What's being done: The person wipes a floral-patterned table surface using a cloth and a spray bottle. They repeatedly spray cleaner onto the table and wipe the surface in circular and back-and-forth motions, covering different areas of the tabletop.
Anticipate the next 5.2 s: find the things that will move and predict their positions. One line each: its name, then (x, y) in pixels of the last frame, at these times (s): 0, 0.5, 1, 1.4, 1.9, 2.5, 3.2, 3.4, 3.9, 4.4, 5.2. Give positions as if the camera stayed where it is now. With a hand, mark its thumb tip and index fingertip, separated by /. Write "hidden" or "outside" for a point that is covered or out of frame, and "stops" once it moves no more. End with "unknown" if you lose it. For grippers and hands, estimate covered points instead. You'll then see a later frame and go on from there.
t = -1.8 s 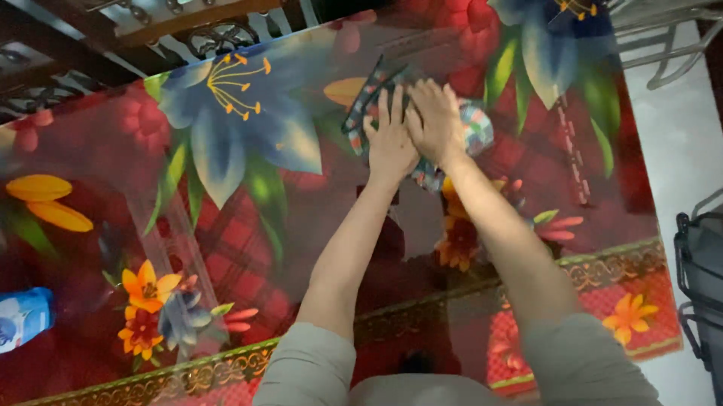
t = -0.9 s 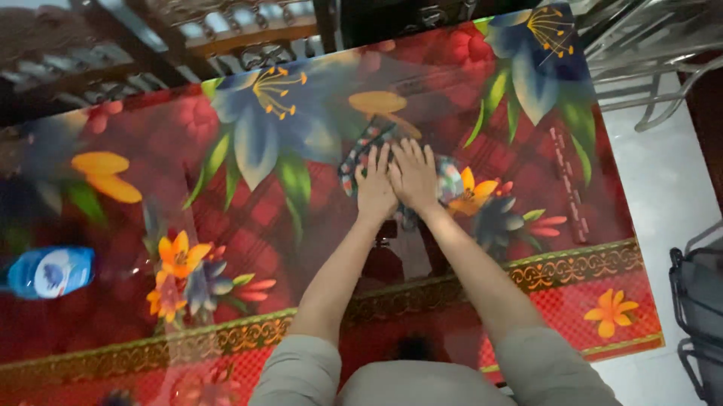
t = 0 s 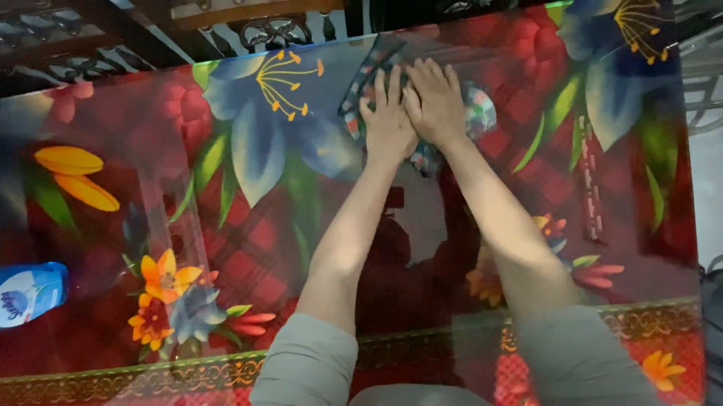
multicolored checkered cloth: (415, 107) (401, 107) (381, 233) (387, 220) (390, 130) (383, 146) (441, 281) (462, 230) (483, 160) (455, 256) (487, 242)
left hand: (419, 111)/(411, 75) (397, 108)/(396, 79) (376, 236)/(381, 212) (380, 221)/(384, 197) (395, 132)/(387, 103) (384, 147)/(377, 116) (435, 285)/(445, 257) (457, 233)/(465, 209) (483, 162)/(486, 132) (449, 257)/(459, 237) (487, 249)/(493, 224)
right hand: (408, 91)/(406, 68) (389, 92)/(392, 68) (370, 227)/(373, 202) (376, 208)/(381, 184) (381, 117)/(379, 97) (369, 134)/(373, 111) (434, 275)/(437, 252) (456, 221)/(462, 200) (484, 146)/(487, 127) (447, 245)/(454, 224) (483, 237)/(491, 217)

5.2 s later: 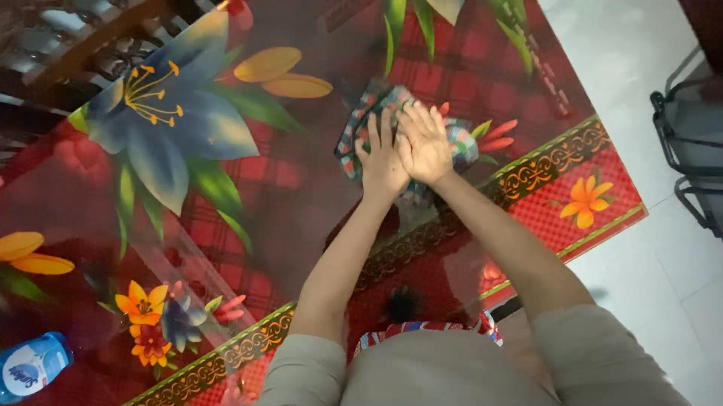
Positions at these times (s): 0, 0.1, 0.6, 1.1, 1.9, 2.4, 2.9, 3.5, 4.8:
multicolored checkered cloth: (404, 140) (406, 120) (400, 67) (402, 169) (427, 144) (428, 78) (417, 142) (438, 209) (446, 129)
left hand: (407, 147)/(402, 119) (409, 123)/(403, 93) (406, 69)/(394, 37) (397, 172)/(401, 148) (427, 151)/(426, 124) (432, 77)/(426, 46) (412, 142)/(416, 120) (437, 215)/(440, 193) (446, 134)/(445, 109)
right hand: (397, 137)/(397, 113) (398, 113)/(399, 89) (394, 51)/(392, 32) (392, 164)/(393, 140) (420, 140)/(423, 117) (428, 57)/(427, 41) (408, 131)/(410, 110) (434, 206)/(436, 185) (439, 121)/(441, 100)

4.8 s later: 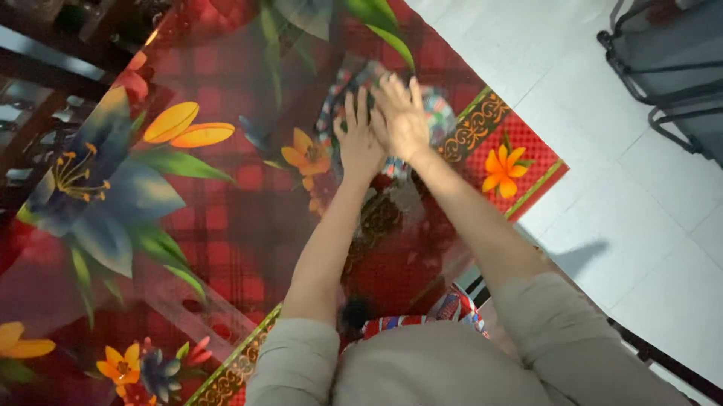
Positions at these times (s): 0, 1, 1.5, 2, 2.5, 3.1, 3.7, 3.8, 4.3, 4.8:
multicolored checkered cloth: (383, 117) (402, 158) (390, 167) (401, 275) (523, 208) (470, 218) (380, 242) (402, 191) outside (263, 202)
left hand: (383, 123)/(377, 95) (408, 166)/(404, 140) (397, 175)/(385, 146) (398, 279)/(403, 257) (527, 224)/(536, 198) (476, 234)/(480, 207) (338, 282)/(326, 261) (312, 254)/(292, 238) (236, 239)/(211, 249) (251, 253)/(226, 266)
right hand: (373, 110)/(371, 86) (399, 150)/(402, 130) (382, 164)/(386, 144) (395, 270)/(400, 250) (524, 210)/(534, 187) (462, 219)/(475, 195) (369, 246)/(359, 216) (398, 193)/(395, 163) outside (273, 205)/(244, 179)

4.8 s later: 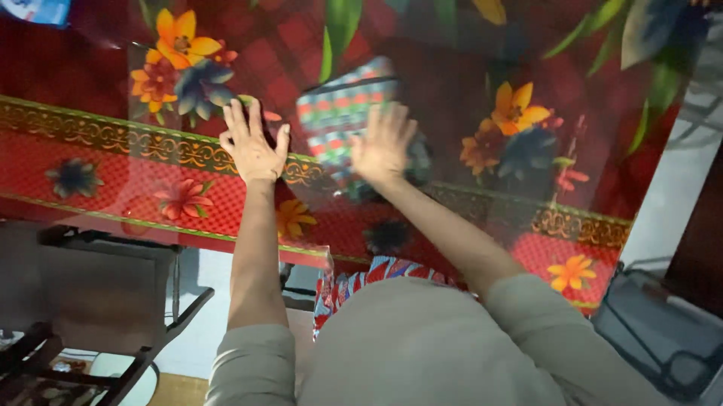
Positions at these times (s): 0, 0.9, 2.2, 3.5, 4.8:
multicolored checkered cloth: (359, 130) (570, 124) (561, 112) (555, 150) (498, 129)
left hand: (288, 129)/(255, 103) (292, 137)/(261, 111) (279, 154)/(249, 133) (270, 133)/(242, 100) (286, 138)/(261, 105)
right hand: (357, 139)/(380, 107) (570, 126)/(601, 124) (560, 107)/(588, 101) (552, 144)/(578, 124) (494, 122)/(510, 103)

